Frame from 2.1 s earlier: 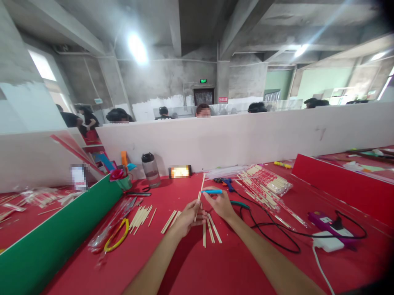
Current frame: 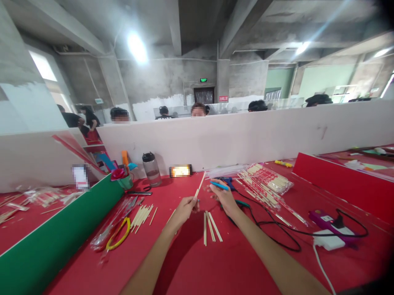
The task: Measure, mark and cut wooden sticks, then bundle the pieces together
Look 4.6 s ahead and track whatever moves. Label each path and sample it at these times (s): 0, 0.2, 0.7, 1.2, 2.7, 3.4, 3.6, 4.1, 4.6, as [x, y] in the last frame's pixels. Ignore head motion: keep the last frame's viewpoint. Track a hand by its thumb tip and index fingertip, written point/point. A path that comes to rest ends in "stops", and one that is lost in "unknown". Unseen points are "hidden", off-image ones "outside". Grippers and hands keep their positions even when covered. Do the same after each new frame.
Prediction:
blue marker pen: [220, 186] [219, 186] [217, 188] [218, 188] [214, 187] [212, 189] [211, 189] [209, 190] [206, 193]
clear pen cap: hidden hidden hidden [196, 201] [196, 201] [189, 195] [190, 196] [194, 198] [192, 195]
long wooden stick: [198, 192] [204, 200] [203, 205] [197, 211] [197, 215] stops
left hand: [199, 197]/[199, 208] [205, 203]/[204, 216] [205, 212]/[199, 220] [197, 216]/[195, 217] [192, 209]/[196, 208] [188, 200]/[192, 198] [192, 196]/[192, 197] [196, 197]/[195, 197] [195, 194]/[194, 194]
right hand: [212, 185]/[211, 182] [209, 187]/[209, 186] [207, 191]/[208, 187] [210, 188]/[211, 181] [210, 186]/[207, 188] [209, 188]/[209, 190] [209, 187]/[211, 190] [208, 189]/[210, 190] [208, 190]/[205, 192]

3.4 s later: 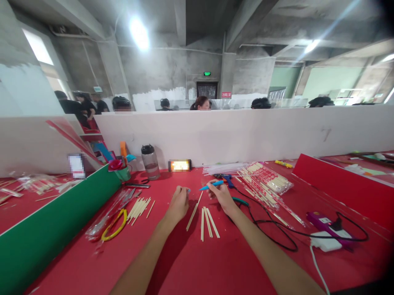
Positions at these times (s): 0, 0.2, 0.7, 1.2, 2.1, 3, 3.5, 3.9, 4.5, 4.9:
blue marker pen: [212, 185] [211, 185] [209, 186] [206, 189] [204, 191] [223, 185] [222, 188] [224, 189] [229, 190] [229, 190]
long wooden stick: [195, 211] [195, 211] [195, 211] [195, 211] [195, 211] [198, 208] [193, 211] [197, 207] [203, 193] [203, 192]
left hand: [186, 195]/[190, 194] [190, 191]/[190, 192] [195, 192]/[194, 193] [194, 189]/[193, 190] [194, 191]/[193, 191] [193, 212]/[189, 217] [192, 213]/[188, 219] [192, 212]/[188, 217] [201, 197]/[200, 202] [201, 196]/[202, 202]
right hand: [209, 184]/[209, 186] [209, 183]/[210, 186] [208, 185]/[209, 186] [207, 186]/[204, 188] [204, 190]/[202, 191] [227, 187]/[226, 185] [222, 190]/[220, 188] [213, 192]/[211, 194] [201, 195]/[200, 195] [202, 194]/[202, 192]

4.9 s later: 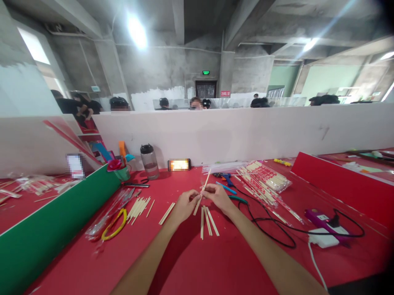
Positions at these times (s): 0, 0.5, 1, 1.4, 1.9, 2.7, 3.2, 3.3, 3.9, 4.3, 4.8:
long wooden stick: [203, 191] [203, 191] [213, 183] [212, 183] [212, 182] [211, 183] [210, 183] [207, 186] [203, 189] stops
short wooden stick: [197, 206] [198, 206] [205, 196] [207, 193] [207, 193] [206, 193] [205, 194] [201, 200] [196, 205] [192, 200] [190, 210]
left hand: [201, 195]/[201, 200] [201, 196]/[203, 200] [205, 205]/[207, 194] [204, 206]/[207, 203] [205, 206]/[207, 204] [203, 206]/[204, 205] [204, 203]/[200, 201] [203, 199]/[200, 198] [204, 195]/[199, 200] [198, 195]/[194, 199] [192, 207]/[191, 206]
right hand: [201, 193]/[201, 191] [202, 192]/[201, 190] [211, 183]/[212, 181] [211, 183]/[211, 181] [211, 183]/[211, 182] [210, 185]/[210, 184] [208, 186]/[208, 184] [206, 188]/[206, 188] [201, 193]/[202, 192] stops

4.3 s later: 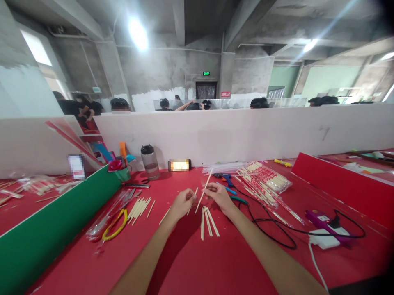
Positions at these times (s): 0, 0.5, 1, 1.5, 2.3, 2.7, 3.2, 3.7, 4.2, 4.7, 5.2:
long wooden stick: [204, 190] [203, 192] [202, 194] [196, 194] [192, 193] [195, 194] [198, 200] [197, 202] [197, 201] [194, 198] [193, 195]
short wooden stick: [193, 201] [190, 211] [189, 216] stops
green-handled cutters: [237, 202] [237, 202] [237, 202] [226, 205] [220, 194] [213, 196] [213, 202] [213, 204] [212, 202] [207, 197] [209, 195]
left hand: [199, 196]/[195, 199] [192, 208]/[192, 206] [200, 200]/[205, 188] [200, 198]/[200, 185] [197, 193]/[196, 183] [199, 194]/[197, 182] [202, 202]/[203, 189] [202, 200]/[203, 190] [201, 201]/[203, 189] [199, 200]/[201, 188] [197, 200]/[199, 186]
right hand: [203, 190]/[204, 189] [202, 192]/[201, 190] [201, 196]/[201, 195] [214, 201]/[217, 188] [217, 185]/[214, 193] [212, 193]/[212, 199] [212, 200]/[211, 205] [214, 199]/[212, 208] [213, 200]/[210, 204] [209, 198]/[204, 197] [205, 199]/[204, 197]

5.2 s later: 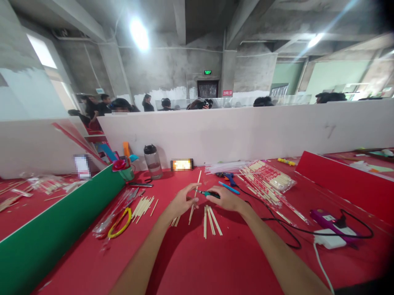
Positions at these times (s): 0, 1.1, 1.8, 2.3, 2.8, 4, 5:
long wooden stick: [196, 194] [192, 184] [192, 183] [192, 182] [191, 183] [182, 180] [186, 179]
green-handled cutters: [211, 194] [203, 195] [202, 197] [201, 196] [200, 196] [201, 192] [227, 194]
left hand: [200, 199]/[202, 185] [192, 184]/[198, 187] [191, 184]/[193, 192] [191, 184]/[193, 191] [190, 184]/[192, 191] [184, 179]/[186, 186] [187, 182]/[189, 186]
right hand: [208, 198]/[207, 196] [200, 200]/[200, 196] [197, 200]/[199, 198] [197, 200]/[198, 197] [198, 200]/[196, 193] [199, 195]/[204, 193] [193, 212]/[193, 213]

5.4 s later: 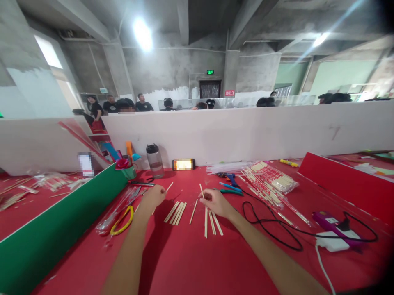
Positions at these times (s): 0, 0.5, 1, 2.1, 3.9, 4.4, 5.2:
long wooden stick: [165, 193] [154, 202] hidden hidden hidden hidden hidden
short wooden stick: [193, 211] [193, 211] [193, 211] [199, 199] [201, 200] [203, 200] [204, 198]
left hand: [166, 194]/[164, 197] [159, 194]/[154, 198] [161, 198]/[156, 198] [202, 196]/[200, 197] [202, 204]/[201, 199] [206, 204]/[202, 196] [208, 207]/[202, 202]
right hand: [201, 200]/[200, 200] [202, 200]/[201, 200] [203, 199]/[202, 193] [202, 196]/[204, 198] [203, 199]/[204, 203] [204, 194]/[206, 198] [204, 191]/[203, 194]

